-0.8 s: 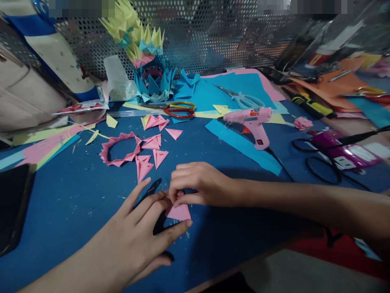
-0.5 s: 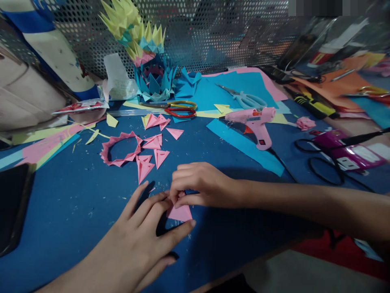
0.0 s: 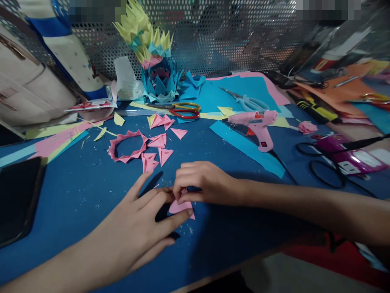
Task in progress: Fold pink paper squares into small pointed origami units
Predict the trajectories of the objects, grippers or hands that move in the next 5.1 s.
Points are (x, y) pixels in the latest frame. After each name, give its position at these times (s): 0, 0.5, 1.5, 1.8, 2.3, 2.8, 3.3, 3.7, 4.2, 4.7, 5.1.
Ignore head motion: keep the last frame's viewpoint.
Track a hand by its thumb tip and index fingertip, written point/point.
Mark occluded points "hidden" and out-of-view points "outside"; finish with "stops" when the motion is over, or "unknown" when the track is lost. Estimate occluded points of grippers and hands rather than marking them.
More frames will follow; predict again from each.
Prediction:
left hand: (175, 237)/(193, 214) (176, 238)/(193, 215) (176, 237)/(194, 214) (177, 236)/(194, 215) (180, 244)/(195, 214) (177, 237)/(187, 210) (172, 240)/(188, 213) (172, 238)/(190, 215) (168, 241)/(193, 220) (169, 242)/(195, 218) (170, 239)/(195, 218)
right hand: (176, 201)/(179, 200) (177, 202)/(178, 200) (181, 204)/(177, 192) (178, 196)/(177, 185) (192, 204)/(186, 202) (200, 212)/(203, 212) (203, 223)/(209, 225) (202, 212)/(209, 223) (195, 208)/(193, 212) (197, 213)/(193, 213) (198, 196)/(190, 197)

